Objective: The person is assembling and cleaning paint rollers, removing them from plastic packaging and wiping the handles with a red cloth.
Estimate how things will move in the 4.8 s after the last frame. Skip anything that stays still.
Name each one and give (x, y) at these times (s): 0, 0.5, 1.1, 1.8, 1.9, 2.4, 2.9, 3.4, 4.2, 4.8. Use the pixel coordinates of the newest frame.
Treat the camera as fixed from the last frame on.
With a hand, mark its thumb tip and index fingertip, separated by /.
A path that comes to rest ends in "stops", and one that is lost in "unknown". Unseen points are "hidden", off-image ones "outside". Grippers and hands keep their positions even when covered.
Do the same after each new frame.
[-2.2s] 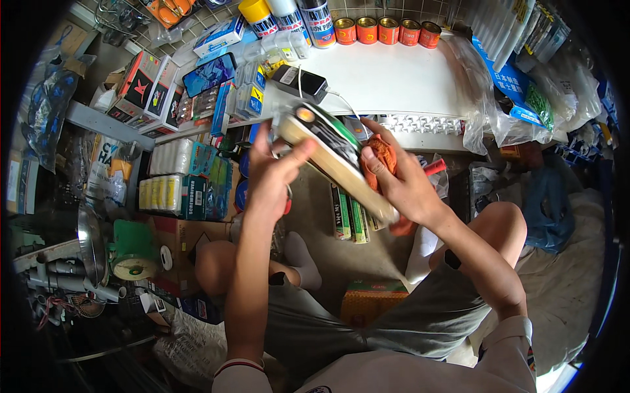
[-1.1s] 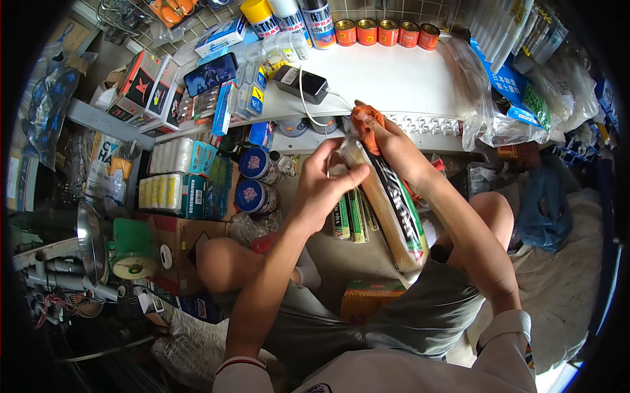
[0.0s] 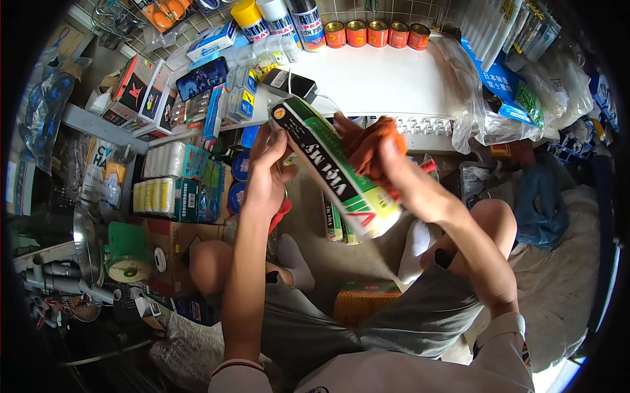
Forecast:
wrapped paint roller with red handle: (333, 169) (339, 167) (372, 198) (357, 207) (357, 207) (359, 204) (357, 205) (363, 204) (340, 181) (337, 160)
orange-red cloth: (374, 147) (352, 161) (370, 116) (358, 143) (359, 142) (371, 137) (374, 144) (378, 142) (381, 135) (363, 171)
left hand: (282, 133)/(281, 117) (314, 136)/(299, 116) (367, 172)/(356, 142) (354, 178)/(327, 137) (355, 179)/(329, 137) (355, 188)/(319, 136) (324, 163)/(313, 133) (331, 157)/(329, 146) (316, 134)/(308, 129) (319, 134)/(315, 132)
right hand: (380, 140)/(348, 155) (350, 180)/(338, 112) (349, 124)/(350, 89) (342, 146)/(334, 140) (342, 150)/(335, 139) (350, 143)/(335, 136) (352, 162)/(332, 118) (351, 156)/(342, 135) (373, 145)/(375, 148) (360, 150)/(362, 112)

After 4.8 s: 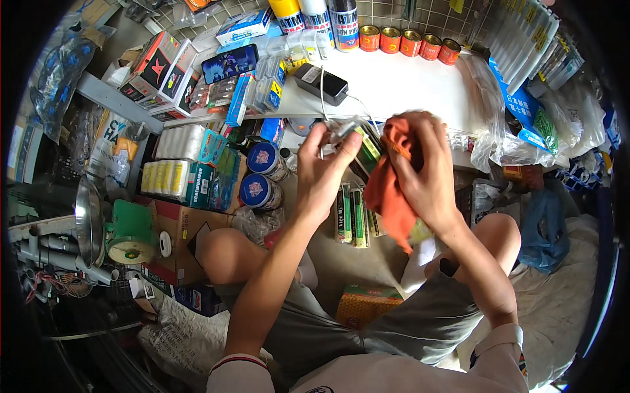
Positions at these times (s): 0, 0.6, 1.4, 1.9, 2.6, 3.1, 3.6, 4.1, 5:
wrapped paint roller with red handle: (368, 162) (393, 219) (394, 204) (385, 213) (332, 170) (317, 162) (319, 129) (288, 126) (372, 182)
orange-red cloth: (394, 177) (394, 153) (387, 145) (393, 160) (371, 183) (362, 145) (369, 155) (361, 152) (395, 154)
left hand: (355, 134)/(348, 131) (377, 168)/(376, 153) (358, 139)/(355, 136) (352, 140)/(351, 136) (293, 118)/(296, 121) (276, 120)/(271, 114) (314, 119)/(296, 115) (267, 119)/(272, 113) (346, 143)/(336, 128)
right hand: (394, 155)/(400, 118) (393, 133)/(380, 124) (415, 125)/(407, 105) (381, 159)/(381, 130) (359, 197)/(365, 144) (357, 177)/(360, 135) (363, 181)/(373, 144) (359, 179)/(379, 155) (388, 149)/(376, 153)

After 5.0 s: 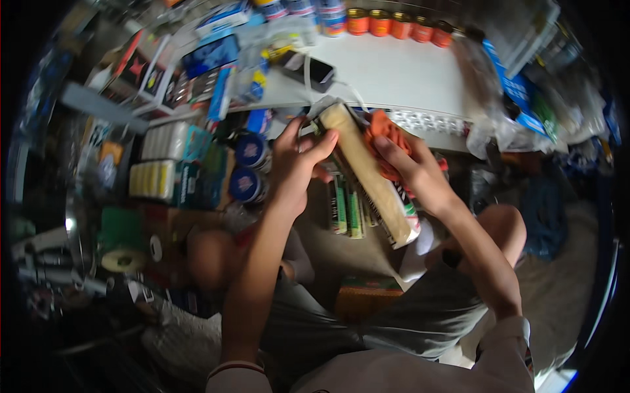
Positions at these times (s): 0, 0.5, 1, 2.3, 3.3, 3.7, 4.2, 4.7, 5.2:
wrapped paint roller with red handle: (364, 173) (315, 155) hidden (375, 192) (318, 164) (384, 188) (367, 204) (321, 156) (396, 202)
orange-red cloth: (388, 142) (361, 128) (375, 130) (379, 132) (367, 182) (386, 141) (380, 197) (375, 172) (387, 150)
left hand: (334, 133)/(323, 118) (280, 121)/(278, 114) (407, 89)/(372, 85) (344, 132)/(338, 129) (283, 119)/(288, 124) (368, 156)/(355, 133) (335, 145)/(334, 138) (277, 115)/(281, 114) (368, 155)/(357, 139)
right hand: (380, 137)/(367, 142) (352, 148)/(350, 156) (341, 137)/(356, 124) (370, 134)/(362, 120) (364, 180)/(360, 146) (387, 102)/(372, 100) (368, 160)/(372, 128) (363, 171)/(362, 159) (379, 108)/(371, 96)

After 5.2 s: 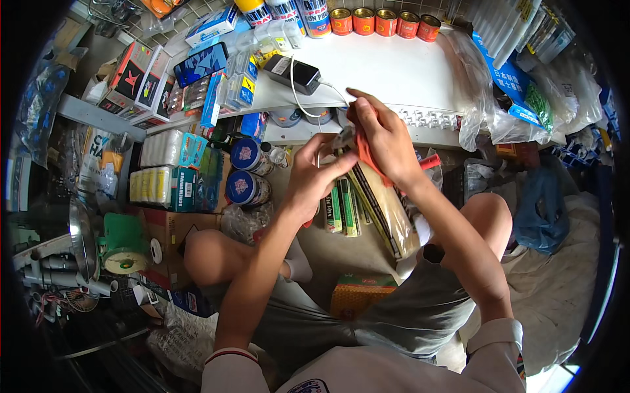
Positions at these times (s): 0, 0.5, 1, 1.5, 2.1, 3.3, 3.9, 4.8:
wrapped paint roller with red handle: (378, 201) (337, 168) (340, 177) (363, 195) (304, 154) (363, 200) (314, 156) (301, 153)
orange-red cloth: (366, 149) (357, 201) (352, 155) (375, 157) (364, 176) (356, 139) (349, 182) (365, 196)
left hand: (347, 155)/(337, 140) (313, 140)/(308, 126) (305, 133)/(302, 124) (340, 151)/(335, 132) (263, 122)/(265, 119) (335, 141)/(330, 129) (282, 133)/(276, 122) (255, 128)/(258, 130)
right hand: (355, 107)/(349, 96) (343, 155)/(342, 122) (346, 150)/(348, 132) (373, 119)/(370, 117) (354, 184)/(363, 164) (366, 106)/(362, 89) (340, 173)/(337, 140) (351, 191)/(347, 178)

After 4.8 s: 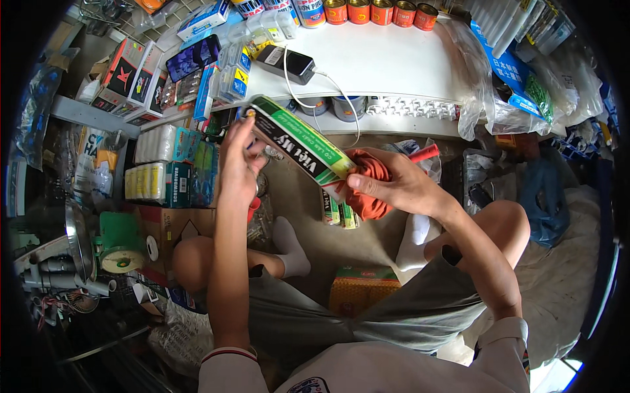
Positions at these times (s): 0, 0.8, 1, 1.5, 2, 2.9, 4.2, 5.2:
wrapped paint roller with red handle: (300, 142) (355, 126) (401, 71) (421, 69) (372, 183) (424, 172) (429, 161) (431, 167)
orange-red cloth: (366, 187) (472, 163) (491, 137) (487, 109) (458, 125) (381, 195) (362, 198) (459, 171)
left hand: (252, 119)/(256, 121) (349, 164)/(326, 139) (351, 166)/(339, 158) (359, 179)/(343, 174) (364, 197)/(358, 183) (349, 200)/(348, 191) (326, 185)/(328, 153) (340, 189)/(329, 180)
right hand: (351, 181)/(348, 168) (456, 130)/(436, 113) (481, 100)/(460, 88) (497, 81)/(481, 75) (432, 131)/(462, 113) (371, 172)/(369, 166) (356, 189)/(358, 174) (455, 163)/(455, 157)

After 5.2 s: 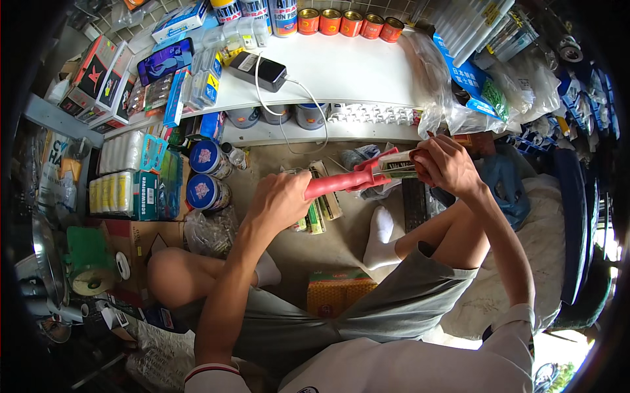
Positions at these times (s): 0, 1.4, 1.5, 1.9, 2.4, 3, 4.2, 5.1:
wrapped paint roller with red handle: (400, 165) (437, 163) (414, 184) (353, 242) (333, 270) (254, 191) (290, 157) (272, 153)
orange-red cloth: (425, 167) (346, 181) (344, 190) (377, 142) (398, 129) (399, 130) (347, 209) (341, 200)
left hand: (312, 191)/(302, 183) (327, 184)/(318, 182) (328, 180)/(323, 180) (359, 197)/(349, 196) (379, 198)/(382, 223) (339, 179)/(325, 157) (320, 205)/(323, 204) (313, 199)/(316, 196)
right hand: (420, 161)/(421, 155) (342, 182)/(347, 168) (342, 196)/(347, 182) (373, 114)/(366, 130) (402, 90)/(393, 90) (391, 106)/(394, 112) (333, 216)/(342, 207) (341, 209)/(348, 198)

